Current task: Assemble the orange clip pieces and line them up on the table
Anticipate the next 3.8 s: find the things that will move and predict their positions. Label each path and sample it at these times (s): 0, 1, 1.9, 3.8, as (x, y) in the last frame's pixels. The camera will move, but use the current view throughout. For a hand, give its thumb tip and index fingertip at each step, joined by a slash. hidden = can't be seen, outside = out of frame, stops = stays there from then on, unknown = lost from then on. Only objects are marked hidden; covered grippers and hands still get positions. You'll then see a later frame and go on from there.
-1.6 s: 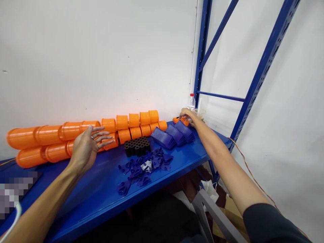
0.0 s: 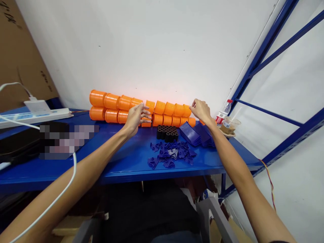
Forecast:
orange plastic dispenser body: hidden hidden (192, 115) (140, 119)
left hand: (145, 101)/(148, 109) (145, 103)/(148, 109) (143, 105)/(148, 108) (136, 96)/(143, 105)
right hand: (192, 108)/(191, 107) (190, 117)/(195, 117) (196, 109)/(199, 115) (165, 128)/(162, 129)

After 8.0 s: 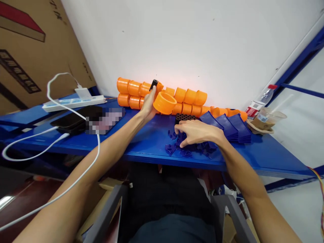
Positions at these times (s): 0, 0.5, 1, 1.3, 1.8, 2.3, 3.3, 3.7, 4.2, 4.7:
orange plastic dispenser body: (164, 100) (164, 101) (167, 116) (168, 120) (167, 120) (167, 121) (172, 128) (171, 126) (163, 102) (227, 84)
black roller: (154, 84) (156, 86) (174, 97) (177, 100) (177, 102) (176, 104) (180, 103) (179, 102) (150, 87) hidden
blue triangular clip: hidden (179, 128) (191, 100) (186, 100) (183, 102) (182, 104) (185, 107) (183, 104) (157, 84) (224, 76)
left hand: (157, 81)/(162, 88) (159, 83)/(163, 89) (176, 99)/(174, 106) (180, 103)/(174, 109) unknown
right hand: (181, 145)/(179, 136) (181, 133)/(176, 132) (190, 100)/(194, 99) (185, 102)/(189, 98) (184, 104)/(186, 98) (183, 104)/(184, 101) (184, 103)/(178, 111) (181, 97)/(178, 108) (164, 119)/(168, 110) (231, 81)/(236, 74)

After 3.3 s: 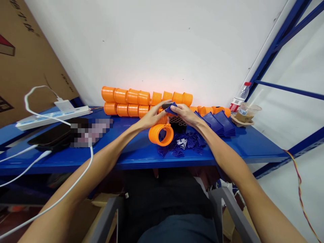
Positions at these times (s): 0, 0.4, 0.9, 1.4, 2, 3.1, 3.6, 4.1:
orange plastic dispenser body: (161, 130) (161, 129) (151, 106) (207, 85) (217, 105) (214, 108) (214, 113) hidden
black roller: (167, 106) (165, 105) (136, 93) hidden hidden hidden hidden hidden
blue triangular clip: (172, 109) (169, 107) (142, 90) (204, 77) hidden hidden hidden hidden
left hand: (170, 110)/(173, 102) (171, 107)/(171, 102) (142, 90)/(138, 94) (154, 95)/(149, 95) (155, 97)/(152, 97) stops
right hand: (169, 106)/(165, 113) (166, 100)/(165, 110) (153, 122)/(157, 113) (211, 81)/(215, 75) (219, 99)/(222, 97) (213, 104)/(217, 105) (215, 105)/(219, 104) unknown

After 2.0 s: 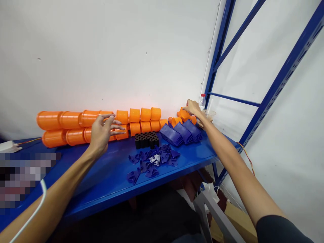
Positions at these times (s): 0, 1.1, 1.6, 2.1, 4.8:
orange plastic dispenser body: (184, 113) (182, 117) (184, 121) hidden (180, 121)
left hand: (117, 116)/(113, 117) (114, 118)/(114, 117) (116, 118)/(115, 117) (116, 118)/(116, 117) (91, 113)/(107, 113)
right hand: (184, 109)/(186, 107) (181, 113)/(185, 113) (183, 114)/(186, 113) unknown

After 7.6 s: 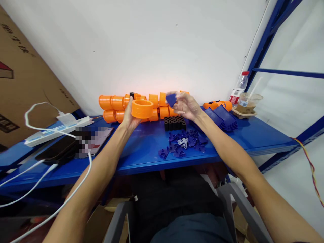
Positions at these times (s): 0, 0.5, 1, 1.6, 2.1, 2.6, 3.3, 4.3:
orange plastic dispenser body: (141, 107) (146, 111) (149, 120) (152, 125) (152, 126) (150, 127) (150, 129) (153, 130)
black roller: (132, 95) (139, 96) (153, 100) (158, 104) (159, 105) (159, 107) hidden hidden
blue triangular clip: (171, 99) (177, 102) (175, 98) (173, 100) (167, 101) (164, 105) stops
left hand: (131, 95)/(140, 95) (137, 97)/(146, 97) (154, 100)/(156, 104) (161, 106)/(160, 112) (163, 107)/(160, 113) (163, 108)/(160, 113) (165, 110)/(163, 116) (164, 110)/(167, 112)
right hand: (169, 97)/(164, 99) (172, 89)/(171, 99) (171, 91)/(170, 98) (171, 100)/(175, 98) (165, 102)/(172, 103) (163, 107)/(170, 108) (161, 108)/(170, 107) (159, 106)/(160, 114)

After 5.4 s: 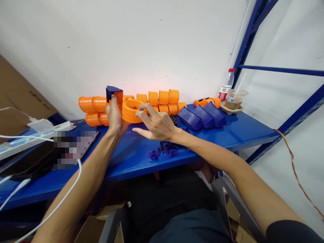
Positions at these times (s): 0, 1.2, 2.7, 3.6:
orange plastic dispenser body: (129, 109) (198, 89) (216, 103) (216, 103)
right hand: (133, 127)/(134, 115) (199, 82)/(202, 82) (213, 95)/(216, 93) (209, 96)/(212, 96)

